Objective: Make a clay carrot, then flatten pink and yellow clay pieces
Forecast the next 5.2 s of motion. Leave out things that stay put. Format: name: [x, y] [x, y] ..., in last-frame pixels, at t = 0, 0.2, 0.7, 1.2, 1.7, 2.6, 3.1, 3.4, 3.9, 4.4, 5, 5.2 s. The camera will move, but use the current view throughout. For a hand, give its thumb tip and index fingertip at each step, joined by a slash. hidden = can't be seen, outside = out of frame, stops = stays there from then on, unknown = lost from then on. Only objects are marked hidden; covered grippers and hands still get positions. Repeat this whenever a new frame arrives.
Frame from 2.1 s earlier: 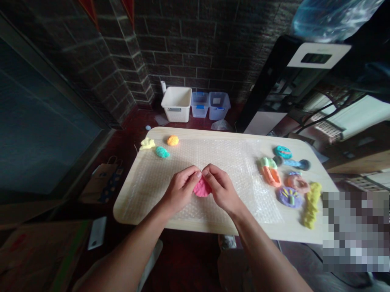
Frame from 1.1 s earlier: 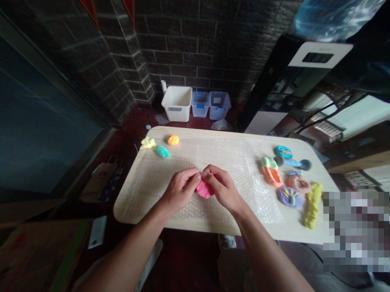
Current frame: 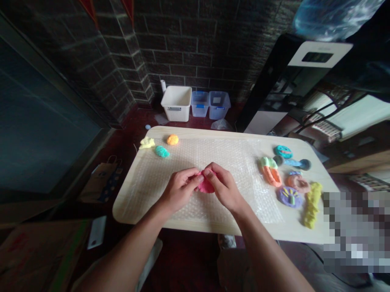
left hand: [205, 177]/[199, 188] [205, 178]/[200, 190] [202, 174]/[197, 187] [202, 173]/[202, 185] [203, 176]/[199, 190] [207, 177]/[205, 182] [206, 177]/[203, 182] [201, 172]/[200, 177] [201, 171]/[200, 175] [204, 172]/[203, 173] [206, 170]/[204, 171] [205, 170]/[203, 174]
right hand: [205, 170]/[206, 181] [205, 172]/[209, 184] [203, 172]/[205, 184] [203, 171]/[205, 183] [202, 172]/[204, 181] [206, 167]/[205, 174] [203, 171]/[204, 174] [202, 170]/[200, 174] [202, 171]/[201, 171] stops

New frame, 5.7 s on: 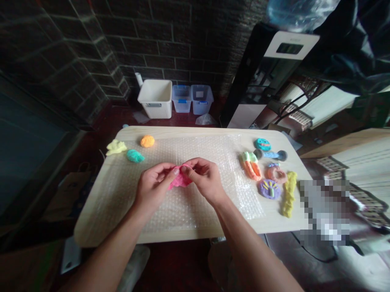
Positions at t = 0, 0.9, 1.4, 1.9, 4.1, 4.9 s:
pink clay piece: [181, 178] [179, 182] [180, 179] [185, 177] [188, 166] [177, 170]
left hand: [180, 170]/[179, 170] [177, 175]/[175, 173] [179, 168]/[176, 166] [183, 168]/[181, 167] [192, 171]/[184, 168] [179, 166]/[180, 169]
right hand: [182, 168]/[183, 168] [179, 175]/[180, 175] [181, 170]/[181, 168] [185, 167]/[186, 170] [195, 164]/[195, 165] [179, 169]/[180, 167]

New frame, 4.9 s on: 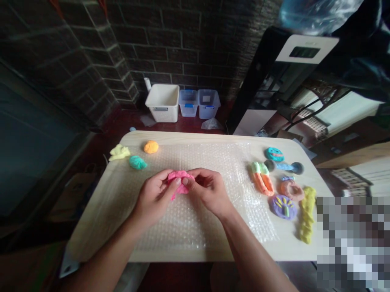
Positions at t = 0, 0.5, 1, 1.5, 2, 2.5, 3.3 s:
pink clay piece: [180, 182] [183, 180] [186, 185] [184, 181] [186, 183] [188, 180] [188, 179]
left hand: [183, 177]/[183, 180] [185, 178]/[186, 180] [192, 183]/[191, 182] [188, 179]/[186, 178] [190, 181]/[187, 179] [192, 179]/[189, 177] [192, 180]/[192, 174]
right hand: [182, 182]/[183, 179] [183, 190]/[188, 187] [189, 192]/[194, 194] [184, 191]/[189, 186] [185, 192]/[190, 190] [186, 188]/[191, 187] [191, 182]/[194, 181]

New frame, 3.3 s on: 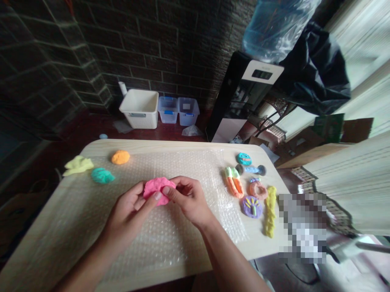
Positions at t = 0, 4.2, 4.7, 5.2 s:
pink clay piece: [159, 190] [162, 203] [161, 201] [164, 195]
right hand: [160, 193]/[165, 192] [156, 209]/[162, 201] [156, 206]/[158, 195] [165, 192]/[167, 190]

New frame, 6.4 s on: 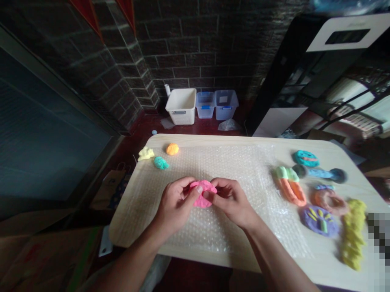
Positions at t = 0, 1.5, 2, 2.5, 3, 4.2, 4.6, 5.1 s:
pink clay piece: [203, 194] [209, 203] [209, 199] [207, 204] [207, 200] [209, 200] [209, 204] [208, 201]
left hand: [204, 186]/[201, 194] [206, 186]/[206, 190] [208, 187]/[207, 189] [206, 190]/[207, 195] [206, 190]/[207, 189] [209, 190]/[208, 188] [207, 191]/[208, 196] [204, 189]/[207, 193]
right hand: [202, 197]/[206, 198] [206, 189]/[208, 193] [209, 184]/[210, 189] [206, 191]/[208, 194] [207, 190]/[210, 191] [208, 187]/[208, 189] [203, 193]/[206, 194] [203, 194]/[204, 192]

